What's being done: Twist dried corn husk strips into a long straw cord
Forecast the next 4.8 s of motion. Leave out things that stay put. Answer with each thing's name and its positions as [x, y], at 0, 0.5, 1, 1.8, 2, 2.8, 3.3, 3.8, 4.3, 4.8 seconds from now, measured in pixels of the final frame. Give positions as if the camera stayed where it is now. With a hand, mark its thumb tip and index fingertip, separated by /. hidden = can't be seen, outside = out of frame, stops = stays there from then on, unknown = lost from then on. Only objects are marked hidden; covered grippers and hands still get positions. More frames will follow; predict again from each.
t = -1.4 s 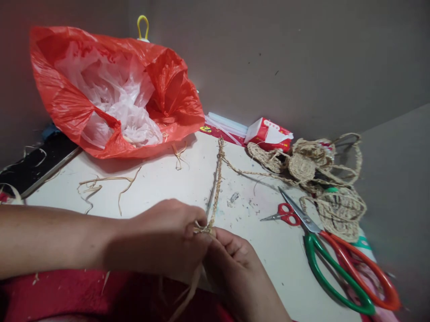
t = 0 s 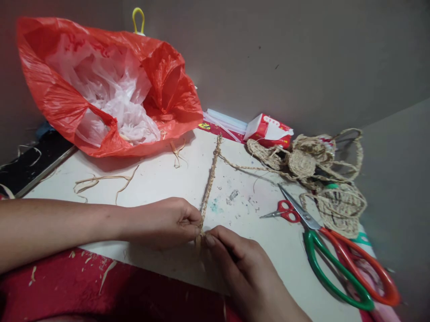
left hand: [198, 237]/[186, 240] [209, 240]/[194, 248] [216, 237]/[195, 242] [209, 240]/[193, 246] [198, 232]/[185, 244] [178, 311]/outside [206, 242]/[200, 247] [205, 236]/[189, 245] [202, 236]/[184, 244] [213, 240]/[201, 256]
right hand: [205, 238]/[214, 265] [197, 258]/[194, 266] [252, 237]/[235, 230] [205, 228]/[219, 257] [199, 230]/[213, 258] [198, 231]/[201, 254] [200, 231]/[204, 257] [194, 243]/[208, 265] [202, 245]/[208, 272] [195, 272]/[183, 266]

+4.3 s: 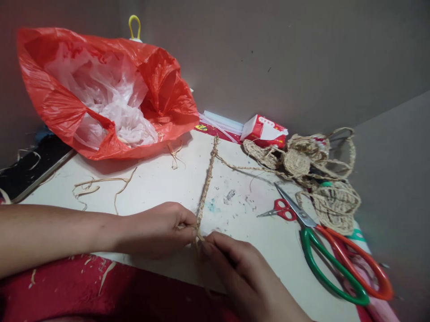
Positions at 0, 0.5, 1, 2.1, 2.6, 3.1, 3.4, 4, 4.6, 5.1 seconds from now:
long corn husk strip: [99, 180] [99, 180] [99, 180] hidden [110, 180] [105, 203] [160, 236] [182, 254] [194, 247] [191, 244]
left hand: [199, 236]/[182, 243] [210, 239]/[198, 255] [216, 235]/[203, 253] [157, 175]/[149, 187] [116, 180]/[119, 186] [148, 184]/[143, 183] [188, 227]/[179, 223] [216, 250]/[194, 234] [203, 246]/[198, 242] [190, 240]/[190, 240]
right hand: [199, 244]/[206, 271] [193, 272]/[182, 267] [225, 222]/[209, 228] unknown

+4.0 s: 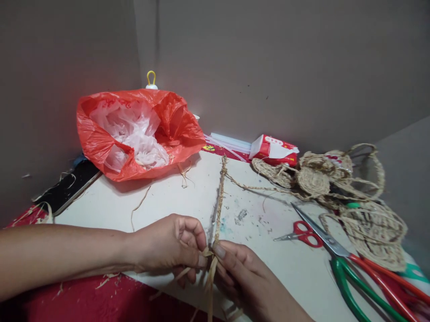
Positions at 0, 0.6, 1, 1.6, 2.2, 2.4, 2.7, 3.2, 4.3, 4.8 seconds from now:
braided corn husk cord: [219, 211] [219, 210] [217, 209] [230, 218] [232, 234] [225, 224] [220, 214] stops
long corn husk strip: [191, 267] [203, 262] [200, 260] hidden hidden hidden hidden hidden hidden hidden
left hand: [223, 266]/[204, 251] [213, 263]/[208, 260] [200, 257]/[200, 257] [205, 262]/[205, 275] [221, 306]/[218, 273] [214, 272]/[216, 242] [215, 264]/[218, 279] [225, 254]/[209, 270] [216, 264]/[206, 278] [226, 265]/[218, 281]
right hand: [214, 243]/[226, 277] [212, 244]/[226, 278] [207, 248]/[216, 277] [209, 244]/[219, 273] [215, 262]/[218, 282] [213, 261]/[214, 281] [209, 256]/[214, 281] [215, 259]/[211, 282] [213, 265]/[221, 304] [214, 287]/[206, 295]

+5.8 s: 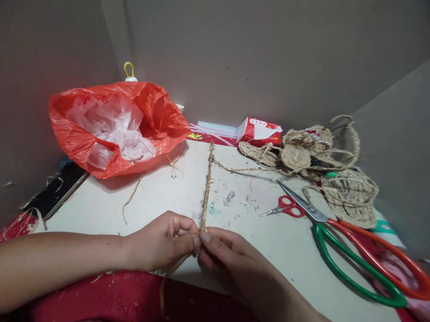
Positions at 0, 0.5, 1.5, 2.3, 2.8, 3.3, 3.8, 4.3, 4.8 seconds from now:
thin corn husk strip: [129, 199] [129, 199] [129, 199] [133, 193] [136, 190] [154, 225] [185, 244] [188, 244] [192, 242]
left hand: [215, 238]/[202, 256] [205, 239]/[197, 255] [189, 295]/[178, 297] [142, 182]/[137, 190] [135, 189]/[136, 194] [158, 222]/[156, 227] [183, 257]/[177, 251] [188, 252]/[191, 248] [197, 243]/[194, 255]
right hand: [197, 229]/[204, 263] [198, 230]/[215, 258] [193, 234]/[198, 259] unknown

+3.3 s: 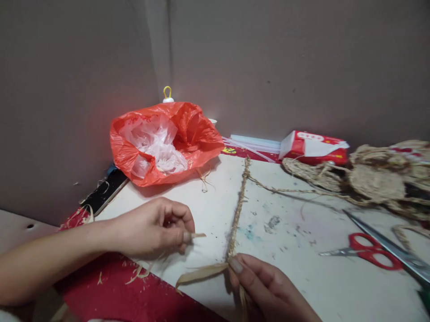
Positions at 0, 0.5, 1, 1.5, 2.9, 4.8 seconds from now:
thin corn husk strip: [188, 237] [220, 264] [224, 265] [228, 264] hidden hidden
left hand: [196, 235]/[192, 239] [220, 279]/[213, 271] [226, 276]/[228, 271] [237, 268]/[232, 281] [238, 256]/[229, 269] [244, 260]/[229, 272]

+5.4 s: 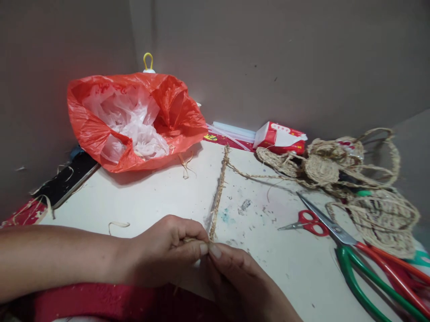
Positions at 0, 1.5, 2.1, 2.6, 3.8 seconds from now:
braided corn husk cord: [218, 198] [221, 216] [217, 206] [216, 205] [216, 201]
left hand: [213, 248]/[211, 264] [201, 260]/[209, 245] [201, 256]/[210, 280] [213, 257]/[197, 268] [220, 255]/[202, 272]
right hand: [211, 243]/[222, 282] [207, 258]/[210, 279] [205, 260]/[208, 280] [210, 260]/[225, 284] [236, 241]/[219, 250]

